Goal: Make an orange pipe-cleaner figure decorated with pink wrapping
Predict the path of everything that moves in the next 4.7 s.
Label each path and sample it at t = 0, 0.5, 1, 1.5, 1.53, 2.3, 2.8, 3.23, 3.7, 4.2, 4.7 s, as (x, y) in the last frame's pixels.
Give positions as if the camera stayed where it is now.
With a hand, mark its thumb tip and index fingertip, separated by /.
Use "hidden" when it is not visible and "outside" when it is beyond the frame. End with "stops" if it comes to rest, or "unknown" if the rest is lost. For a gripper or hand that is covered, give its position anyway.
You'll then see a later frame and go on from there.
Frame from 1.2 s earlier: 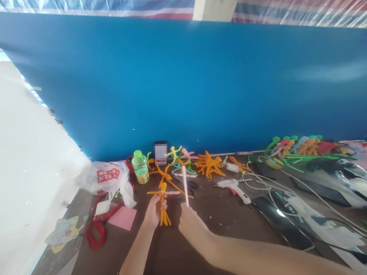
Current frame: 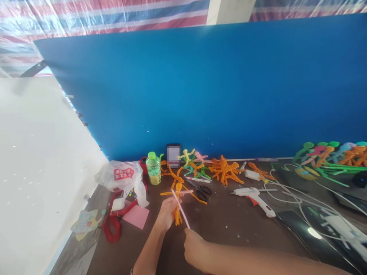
orange pipe-cleaner figure with pink-wrapped arm: (178, 201) (171, 199) (175, 204) (191, 206) (192, 206) (190, 200) (193, 198) (191, 199) (189, 200) (188, 200) (194, 205)
long pink pipe cleaner: (183, 215) (184, 220) (227, 211) (200, 189) (202, 189) (232, 208) (243, 215) (240, 214) (225, 210) (202, 205) (221, 186)
left hand: (176, 200)/(181, 200) (169, 194)/(172, 193) (171, 192)/(174, 198) (192, 199)/(180, 180) (193, 199)/(181, 180) (198, 193)/(198, 199) (197, 191)/(200, 199) (194, 191)/(194, 192) (190, 190)/(191, 195) (188, 191)/(188, 195) (198, 203)/(195, 204)
right hand: (192, 266)/(194, 264) (205, 271)/(199, 267) (222, 232)/(220, 240) (200, 199)/(196, 197) (199, 199)/(195, 197) (210, 197)/(201, 187) (208, 199)/(202, 195) (205, 198)/(199, 195) (200, 197)/(195, 196) (199, 191)/(197, 194) (202, 196)/(201, 202)

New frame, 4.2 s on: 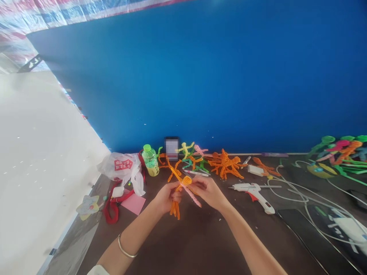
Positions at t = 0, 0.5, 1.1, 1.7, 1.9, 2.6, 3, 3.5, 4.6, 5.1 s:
long pink pipe cleaner: (192, 196) (210, 179) (211, 190) (219, 183) (219, 183) (224, 183) (224, 188) (226, 187) (212, 192) (215, 197)
left hand: (180, 182)/(180, 186) (185, 194)/(183, 194) (178, 198)/(181, 194) (177, 198)/(179, 195) (178, 199)/(179, 196) (182, 192)/(188, 194) (182, 186)/(185, 190) (180, 185)/(185, 190) (179, 189)/(178, 198) (176, 185)/(171, 196)
right hand: (189, 183)/(187, 186) (189, 188)/(189, 194) (189, 191)/(185, 192) (189, 195)/(182, 193) (188, 196)/(182, 195) (189, 193)/(183, 190) (187, 188)/(183, 184) (187, 186)/(181, 182) (185, 187)/(180, 185) (183, 186)/(181, 190)

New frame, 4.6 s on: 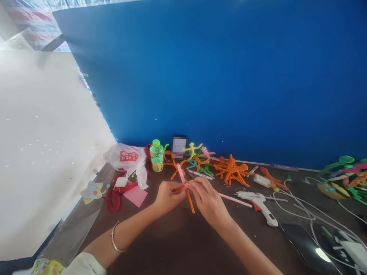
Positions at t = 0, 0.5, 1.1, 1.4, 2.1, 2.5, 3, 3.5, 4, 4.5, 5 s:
long pink pipe cleaner: (221, 196) (224, 201) (232, 206) (221, 202) (214, 199) (207, 210) (204, 213) (215, 206) (210, 204) (206, 220) (193, 232)
left hand: (187, 188)/(184, 197) (183, 184)/(177, 194) (188, 183)/(189, 193) (186, 181)/(186, 191) (184, 178)/(187, 181) (182, 177)/(187, 180) (182, 179)/(184, 185) (181, 180)/(182, 189) (182, 182)/(182, 193) (186, 188)/(186, 192) (185, 184)/(187, 192)
right hand: (193, 187)/(188, 185) (192, 185)/(188, 189) (192, 192)/(188, 191) (194, 193)/(186, 184) (194, 188)/(188, 184) (190, 182)/(187, 184) (183, 186)/(179, 186) (187, 186)/(182, 187) (188, 184)/(186, 187) (190, 187)/(189, 190) (186, 188)/(187, 188)

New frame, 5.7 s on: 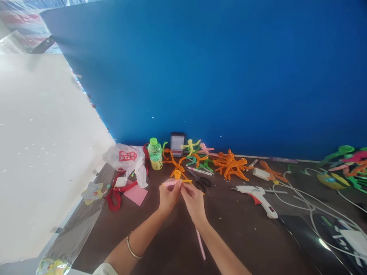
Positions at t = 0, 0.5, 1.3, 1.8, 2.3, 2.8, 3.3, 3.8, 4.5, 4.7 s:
long pink pipe cleaner: (196, 227) (215, 206) (190, 188) (200, 220) (207, 214) (213, 208) (185, 187) (190, 220) (184, 191) (215, 208)
right hand: (180, 185)/(176, 185) (185, 186)/(181, 189) (186, 186)/(186, 189) (186, 187)/(186, 188) unknown

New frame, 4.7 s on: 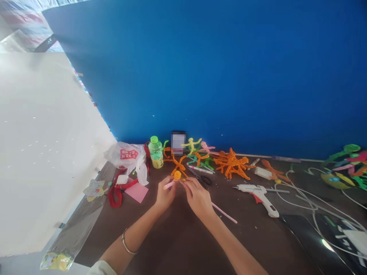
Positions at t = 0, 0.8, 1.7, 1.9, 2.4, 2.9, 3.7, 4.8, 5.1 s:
long pink pipe cleaner: (215, 205) (199, 205) (185, 190) (216, 205) (186, 187) (193, 223) (184, 190) (188, 213) (186, 218)
right hand: (186, 185)/(181, 184) (185, 184)/(186, 186) (182, 188)/(180, 192) (186, 187)/(183, 188) (185, 186)/(184, 190) (185, 187)/(185, 187) (180, 188)/(179, 191) (183, 185)/(182, 184) (179, 186)/(178, 189)

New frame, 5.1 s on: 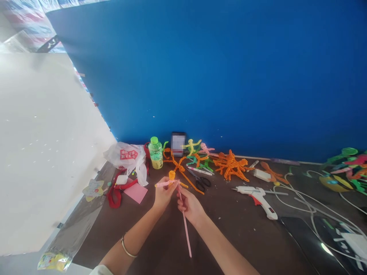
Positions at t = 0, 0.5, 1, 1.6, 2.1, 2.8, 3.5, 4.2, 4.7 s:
orange pipe-cleaner figure with pink-wrapped arm: (171, 182) (175, 184) (171, 183) (168, 184) (173, 182) (183, 152) (189, 150) (180, 154) (176, 171)
long pink pipe cleaner: (185, 219) (211, 212) (184, 187) (183, 218) (180, 190) (198, 188) (199, 182) (193, 191) (217, 189)
left hand: (178, 181)/(175, 183) (177, 184)/(176, 186) (177, 184)/(174, 185) (177, 182)/(173, 183) (175, 182)/(173, 183) (184, 153)/(183, 153) (188, 151)/(188, 149) (184, 155)/(182, 155) (179, 174)/(177, 174)
right hand: (178, 187)/(178, 190) (180, 189)/(181, 197) (186, 186)/(184, 188) (178, 186)/(177, 190) (177, 190)/(178, 196) (192, 158)/(195, 157) (196, 157)/(202, 156) (186, 163)/(186, 164) (187, 177)/(185, 179)

